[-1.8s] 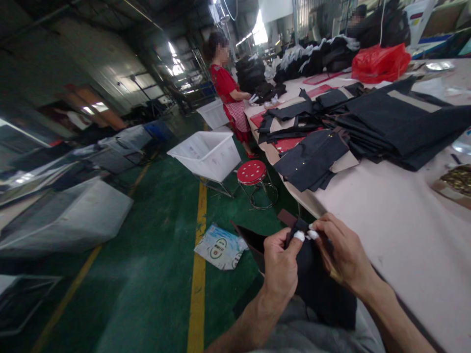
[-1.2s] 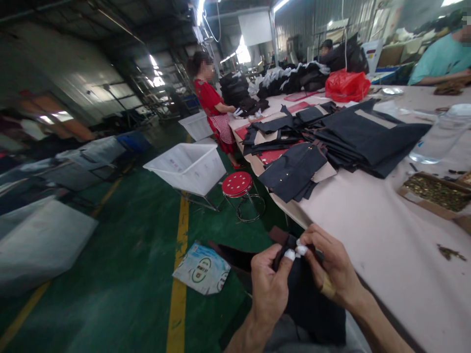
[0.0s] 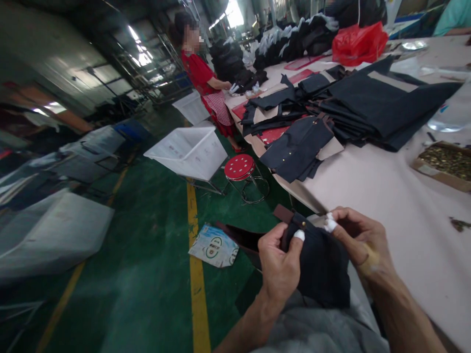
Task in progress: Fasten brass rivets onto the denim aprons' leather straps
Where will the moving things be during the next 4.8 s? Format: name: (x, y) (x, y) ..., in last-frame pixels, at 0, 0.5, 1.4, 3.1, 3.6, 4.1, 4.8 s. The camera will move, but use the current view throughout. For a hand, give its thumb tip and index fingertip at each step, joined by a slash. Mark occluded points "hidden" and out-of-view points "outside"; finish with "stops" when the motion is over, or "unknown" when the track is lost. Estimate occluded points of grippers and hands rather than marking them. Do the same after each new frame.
dark denim apron with brown leather straps: (318, 265) (334, 256) (359, 243) hidden hidden (345, 263) (354, 265)
small brass rivet: (303, 225) (321, 218) (347, 208) hidden hidden (345, 219) hidden
right hand: (335, 226)/(336, 223) outside (469, 221)/(466, 223) unknown

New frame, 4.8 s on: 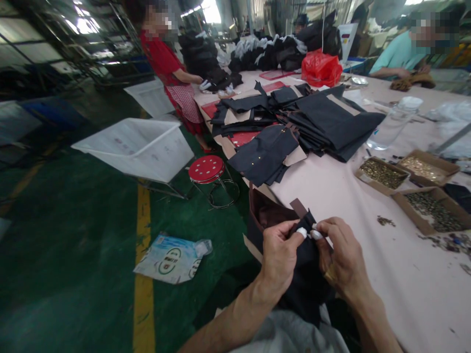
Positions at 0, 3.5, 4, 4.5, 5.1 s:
dark denim apron with brown leather straps: (305, 270) (285, 271) (344, 293) (348, 272) (325, 246)
left hand: (308, 231)/(310, 221) (155, 218)/(213, 208) (296, 246)/(297, 229) (318, 249)/(319, 241) (309, 221)/(305, 224)

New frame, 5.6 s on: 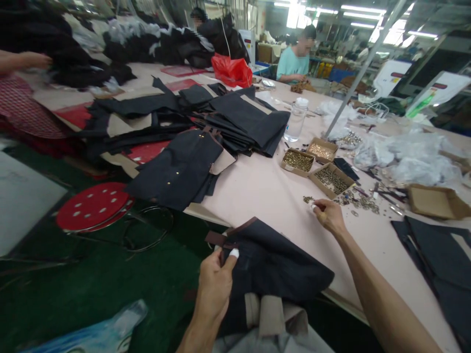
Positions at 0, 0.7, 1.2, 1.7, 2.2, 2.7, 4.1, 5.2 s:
dark denim apron with brown leather straps: (269, 270) (267, 270) (271, 268) (272, 288) (274, 291) (264, 306) (270, 266) (271, 277)
small brass rivet: hidden hidden hidden hidden hidden (247, 264) (240, 245) (239, 250)
left hand: (241, 250)/(238, 246) (237, 256)/(233, 251) (241, 258)/(237, 248) (232, 263)/(237, 262) (240, 269)/(241, 262) (241, 274)/(240, 276) (241, 260)/(237, 245) (238, 266)/(237, 251)
right hand: (314, 207)/(312, 205) (314, 210)/(310, 208) (313, 210)/(311, 209) (314, 221)/(313, 219) (301, 231)/(301, 228) (257, 265)/(253, 263) (316, 209)/(316, 209) (314, 213)/(313, 210)

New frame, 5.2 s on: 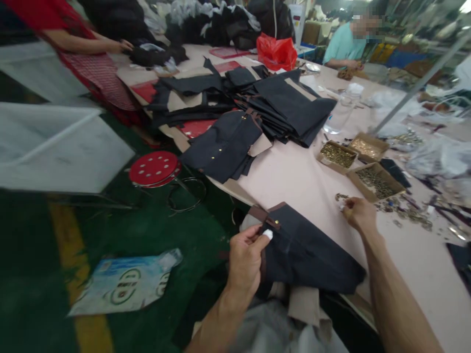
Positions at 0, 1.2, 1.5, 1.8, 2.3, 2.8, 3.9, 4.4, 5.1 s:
dark denim apron with brown leather straps: (305, 253) (284, 277) (284, 278) (286, 277) (287, 277) (291, 274) (295, 273) (296, 275) (295, 277)
left hand: (276, 235)/(273, 224) (273, 245)/(276, 231) (271, 247)/(277, 233) (273, 248)/(278, 235) (272, 242)/(272, 246) (274, 232)/(272, 241) (277, 238)/(279, 242) (281, 241)/(283, 242) (278, 242)/(273, 244)
right hand: (346, 209)/(345, 206) (283, 252)/(275, 245) (284, 250)/(278, 244) (287, 251)/(283, 242) (285, 253)/(284, 244) (283, 251)/(283, 243) (283, 239)/(291, 230) (286, 244)/(293, 236) (284, 243)/(288, 238)

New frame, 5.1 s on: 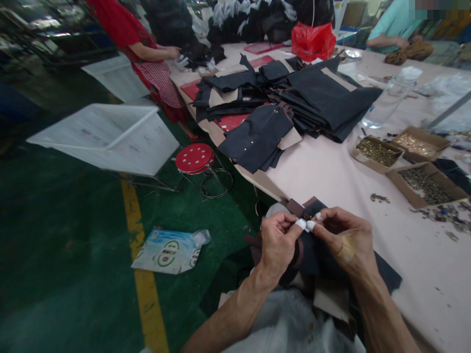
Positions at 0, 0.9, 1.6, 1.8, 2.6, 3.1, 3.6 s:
dark denim apron with brown leather straps: (324, 257) (321, 256) (321, 255) (321, 256) (321, 255) (319, 256) (321, 248)
left hand: (308, 224)/(302, 225) (307, 222)/(305, 221) (305, 225)/(306, 223) (306, 223)/(306, 222) (301, 220)/(290, 229) (303, 221)/(301, 226) (304, 216)/(297, 219)
right hand: (313, 225)/(318, 222) (317, 227)/(318, 228) (315, 229)/(312, 231) (313, 229)/(312, 228) (314, 230)/(316, 235) (310, 229)/(312, 233) (315, 228)/(315, 227)

